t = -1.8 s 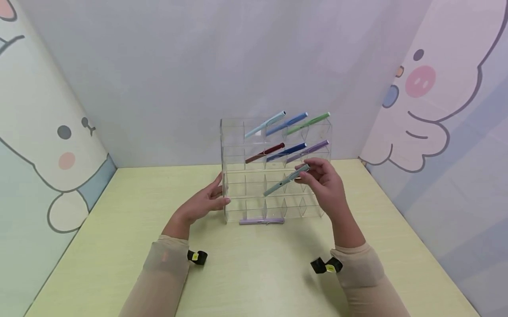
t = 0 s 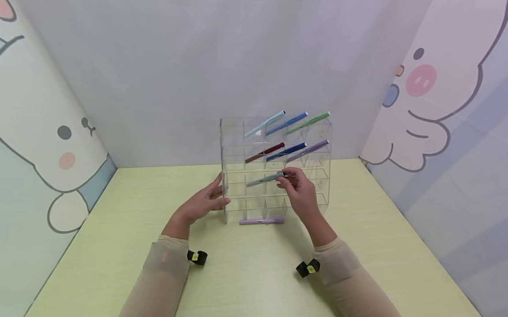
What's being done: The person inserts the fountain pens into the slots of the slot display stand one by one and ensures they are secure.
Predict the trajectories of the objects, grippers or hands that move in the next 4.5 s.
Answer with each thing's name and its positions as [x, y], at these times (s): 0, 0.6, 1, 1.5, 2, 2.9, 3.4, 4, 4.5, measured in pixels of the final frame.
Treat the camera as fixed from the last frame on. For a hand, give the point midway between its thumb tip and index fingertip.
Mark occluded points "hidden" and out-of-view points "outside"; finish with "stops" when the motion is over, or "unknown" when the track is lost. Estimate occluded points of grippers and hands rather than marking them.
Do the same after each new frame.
light lavender fountain pen: [262, 221] [262, 221] [262, 221] [262, 221] [262, 221] [267, 224] [274, 229] [287, 204] [309, 171]
right hand: [282, 176] [283, 174] [303, 165] [302, 174] [281, 207] [279, 231] [287, 232] [292, 204] [321, 162]

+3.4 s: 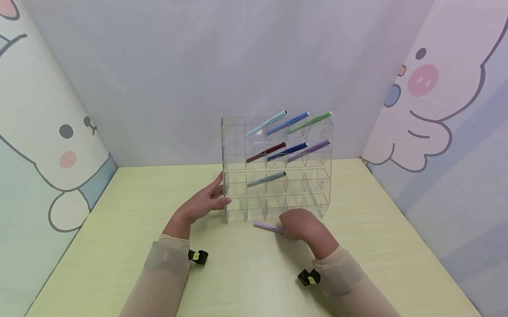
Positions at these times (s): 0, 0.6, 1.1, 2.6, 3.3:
light lavender fountain pen: [275, 229] [288, 204] [311, 171] [293, 176] [287, 177]
right hand: [288, 232] [293, 204] [322, 162] [306, 168] [304, 171]

